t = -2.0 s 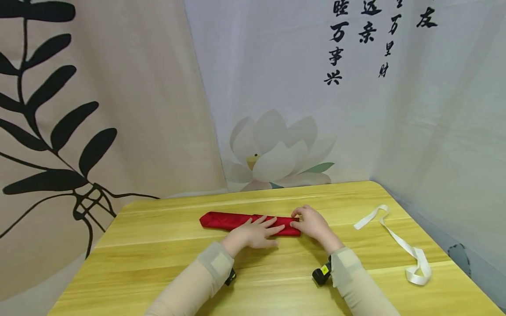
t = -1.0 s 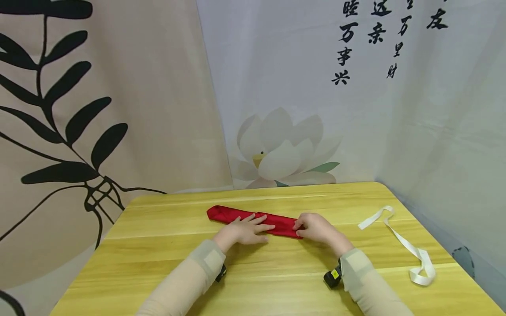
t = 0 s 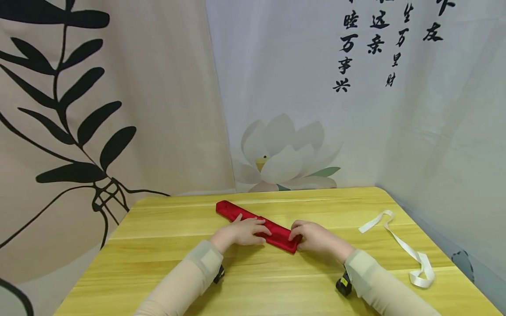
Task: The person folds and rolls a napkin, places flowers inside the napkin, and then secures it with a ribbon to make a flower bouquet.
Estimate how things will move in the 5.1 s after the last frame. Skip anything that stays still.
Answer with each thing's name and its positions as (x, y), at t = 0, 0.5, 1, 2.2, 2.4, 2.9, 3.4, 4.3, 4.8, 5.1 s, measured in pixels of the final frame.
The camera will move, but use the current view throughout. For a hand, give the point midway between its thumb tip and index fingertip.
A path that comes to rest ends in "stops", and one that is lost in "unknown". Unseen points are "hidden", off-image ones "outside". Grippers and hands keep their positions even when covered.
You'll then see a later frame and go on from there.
red folded napkin: (258, 224) (261, 221) (262, 223) (271, 240) (271, 230) stops
white ribbon: (407, 248) (407, 248) (407, 248) (407, 248) (407, 248) (407, 248) (407, 248) (407, 248) (385, 226) (365, 226)
left hand: (263, 238) (262, 236) (258, 228) (265, 248) unknown
right hand: (289, 244) (287, 244) (278, 253) (272, 289) (272, 290) (270, 291) (280, 269) (388, 224) (379, 230) (361, 227)

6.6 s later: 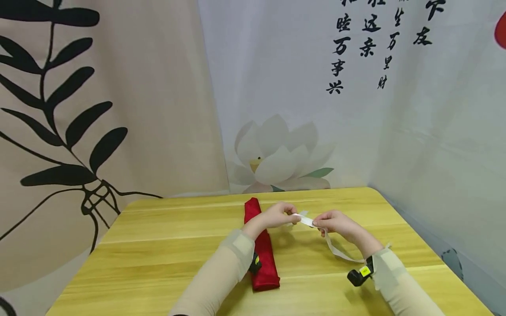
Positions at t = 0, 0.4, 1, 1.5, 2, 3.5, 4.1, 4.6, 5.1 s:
white ribbon: (324, 231) (312, 223) (298, 217) (280, 213) (269, 216) (266, 229) (262, 230) stops
left hand: (293, 220) (278, 217) (250, 217) (234, 217) (219, 214) (193, 233) (191, 236) (183, 240) (185, 242)
right hand: (309, 224) (304, 223) (299, 219) (295, 215) (293, 222) (304, 225) (306, 228) stops

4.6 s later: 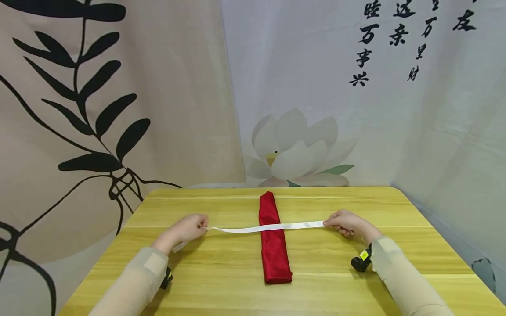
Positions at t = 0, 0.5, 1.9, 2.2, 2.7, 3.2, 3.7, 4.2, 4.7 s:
white ribbon: (275, 226) (275, 226) (272, 226) (270, 227) (270, 226) (269, 219) (269, 213) (267, 207) (268, 203)
left hand: (200, 230) (201, 231) (196, 235) (195, 234) (195, 232) (198, 222) (201, 215) (204, 213) (207, 210)
right hand: (324, 225) (325, 224) (323, 225) (325, 226) (327, 223) (323, 218) (322, 212) (319, 207) (319, 204)

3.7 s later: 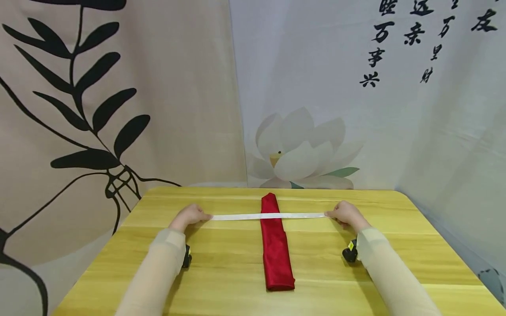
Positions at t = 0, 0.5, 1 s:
white ribbon: (271, 216) (270, 209) (271, 205)

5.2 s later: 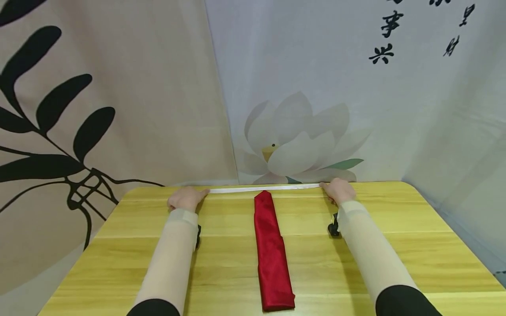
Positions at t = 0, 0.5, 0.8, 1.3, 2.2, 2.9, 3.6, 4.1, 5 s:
right hand: (320, 192) (319, 193) (320, 194) (320, 194) (322, 195) (336, 187) (314, 192) stops

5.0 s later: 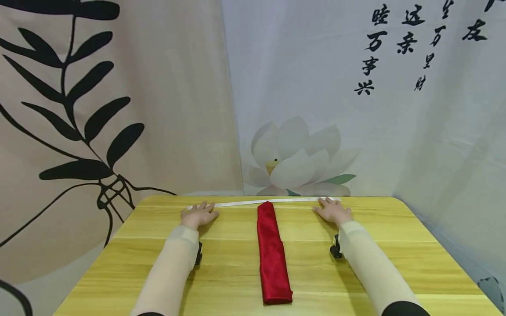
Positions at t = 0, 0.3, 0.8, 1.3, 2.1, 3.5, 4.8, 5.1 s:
right hand: (312, 203) (311, 202) (311, 201) (311, 202) (313, 204) (305, 204) (330, 206) (330, 209)

